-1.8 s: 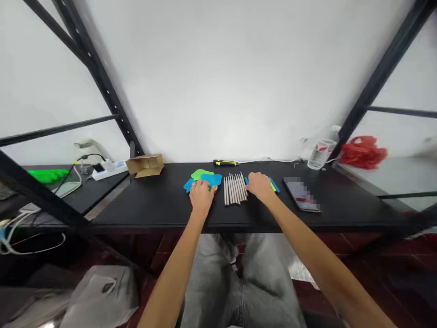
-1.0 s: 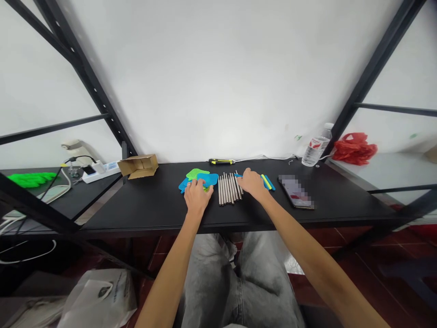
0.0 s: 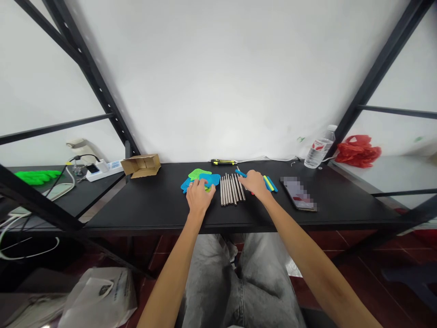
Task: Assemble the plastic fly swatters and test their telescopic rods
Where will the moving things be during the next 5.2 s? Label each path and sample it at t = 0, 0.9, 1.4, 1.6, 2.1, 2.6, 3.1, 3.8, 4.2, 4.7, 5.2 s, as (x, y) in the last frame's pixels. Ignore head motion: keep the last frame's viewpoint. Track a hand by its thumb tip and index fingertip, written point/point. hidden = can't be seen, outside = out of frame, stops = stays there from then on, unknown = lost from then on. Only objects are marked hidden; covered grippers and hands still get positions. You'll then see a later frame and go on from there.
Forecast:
blue plastic swatter handle: (242, 174) (243, 185) (243, 192) (243, 192) (243, 190) (246, 184) (244, 186) (243, 189) (242, 192) (244, 186) (245, 187)
telescopic metal rod: hidden (209, 182) (212, 186) (212, 186) (214, 184) (217, 182) (216, 183) (217, 184) (218, 185) (222, 179) (223, 177)
left hand: (211, 185)/(208, 184) (208, 180)/(210, 184) (212, 182)/(213, 185) (212, 182)/(213, 184) (215, 181)/(216, 183) (216, 179)/(218, 180) (221, 183)/(223, 182) (225, 185)/(227, 184) (224, 184)/(228, 187) (213, 182)/(215, 183) (212, 186)/(208, 184)

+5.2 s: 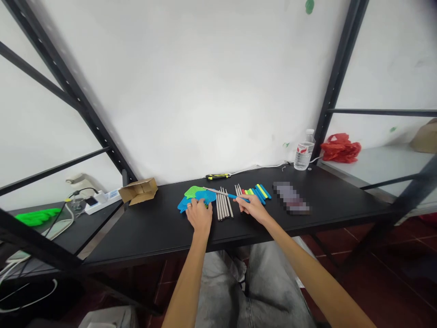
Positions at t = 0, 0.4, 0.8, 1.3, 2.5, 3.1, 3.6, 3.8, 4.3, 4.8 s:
blue fly swatter head: (206, 196) (205, 190) (200, 187) (187, 189) (186, 192) (185, 194) (183, 193) (184, 194) (192, 195) (195, 194)
blue plastic swatter handle: (239, 199) (238, 197) (239, 198) (239, 199) (238, 201) (238, 201) (230, 208) (230, 211) (240, 210) (242, 210)
telescopic metal rod: (217, 192) (216, 190) (216, 190) (216, 193) (215, 197) (216, 198) (211, 201) (212, 202) (217, 201) (220, 201)
left hand: (208, 203)/(205, 201) (205, 200)/(204, 197) (200, 200)/(200, 199) (198, 197)/(198, 200) (198, 196)/(194, 197) (198, 196)/(195, 198) (198, 197)/(194, 201) (199, 197)/(197, 200) (207, 198)/(205, 201) (210, 199)/(208, 198)
right hand: (237, 198)/(233, 201) (237, 197)/(234, 201) (238, 196)/(234, 201) (237, 198)/(233, 202) (236, 201)/(234, 206) (236, 200)/(233, 203) (222, 206)/(219, 202) (223, 208)/(221, 204) (225, 206)/(222, 202) (224, 205)/(225, 204)

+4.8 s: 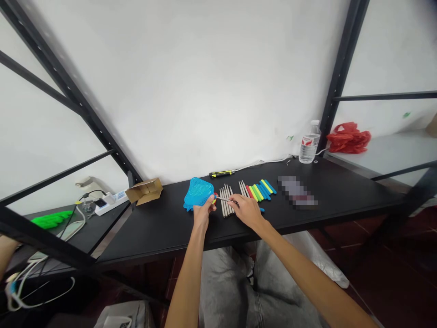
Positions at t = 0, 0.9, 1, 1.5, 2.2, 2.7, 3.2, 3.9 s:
blue plastic swatter handle: (247, 206) (236, 194) stops
telescopic metal rod: (224, 199) (219, 190) stops
left hand: (214, 196)/(212, 195) (209, 188)/(209, 190) stops
right hand: (229, 202)/(229, 201) (231, 192)/(229, 190) (232, 193)/(230, 191) (232, 194)/(230, 192) (233, 194)/(230, 194) (231, 196)/(231, 195) (230, 195)/(231, 196) (229, 196)/(229, 193)

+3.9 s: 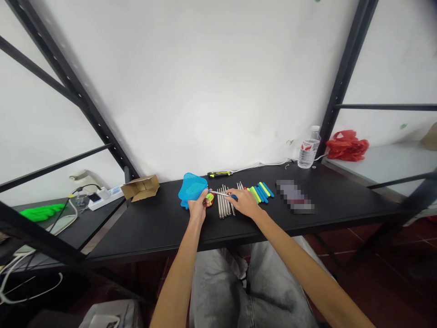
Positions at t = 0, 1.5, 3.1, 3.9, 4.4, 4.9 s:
blue fly swatter head: (193, 187) (200, 183) stops
blue plastic swatter handle: (235, 198) (231, 180) (235, 179) stops
telescopic metal rod: (219, 193) (217, 181) stops
telescopic metal rod: hidden hidden hidden (233, 193) (211, 180) (206, 189)
left hand: (208, 190)/(207, 192) (212, 202)/(210, 197) (236, 196)/(232, 196) (233, 198)/(231, 198) (220, 190)/(219, 193) (216, 190)/(215, 189)
right hand: (226, 197)/(226, 194) (231, 179)/(231, 179) (254, 191)/(254, 193) (250, 196)/(253, 195) (252, 189)/(254, 192) (247, 178)/(244, 179)

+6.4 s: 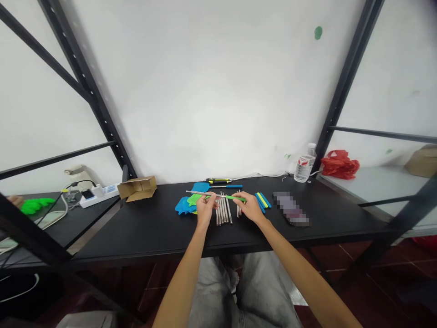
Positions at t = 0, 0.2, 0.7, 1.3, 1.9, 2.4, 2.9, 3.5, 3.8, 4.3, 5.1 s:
right hand: (235, 199)/(232, 197) (235, 199)/(232, 197) (234, 199)/(230, 198) (236, 197)/(235, 195) (235, 198)/(233, 198) (235, 198)/(233, 198) (238, 196)/(236, 196) (238, 196)/(236, 197) (237, 197)/(236, 198) (237, 198)/(234, 202) (238, 199)/(235, 206)

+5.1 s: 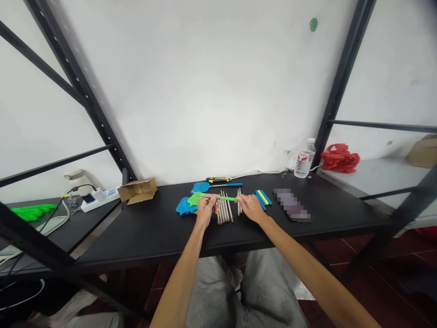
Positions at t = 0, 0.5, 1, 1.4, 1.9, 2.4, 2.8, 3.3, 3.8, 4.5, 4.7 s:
telescopic metal rod: (208, 195) (209, 194) (208, 195) (209, 195) (206, 194) (208, 196) (214, 196) (220, 193) (222, 191) (220, 194) (218, 197)
green fly swatter head: (195, 199) (195, 199) (195, 199) (195, 199) (195, 199) (195, 199) (195, 199) (201, 196) (204, 193) (185, 186) (185, 187)
left hand: (216, 195)/(219, 196) (216, 194)/(218, 195) (215, 194)/(218, 195) (216, 194)/(218, 195) (211, 192)/(215, 193) (214, 194)/(217, 196) (220, 196)/(224, 198) (205, 205)/(198, 200) (200, 197)/(201, 196) (197, 192)/(194, 193) (197, 192)/(191, 189)
right hand: (238, 197)/(236, 205) (236, 197)/(232, 202) (236, 198)/(234, 200) (237, 199)/(235, 205) (233, 199)/(232, 199) (235, 200)/(232, 201) (229, 204)/(227, 203) (232, 200)/(230, 200) (233, 199)/(230, 198) (233, 200)/(230, 200) (232, 203)/(229, 203)

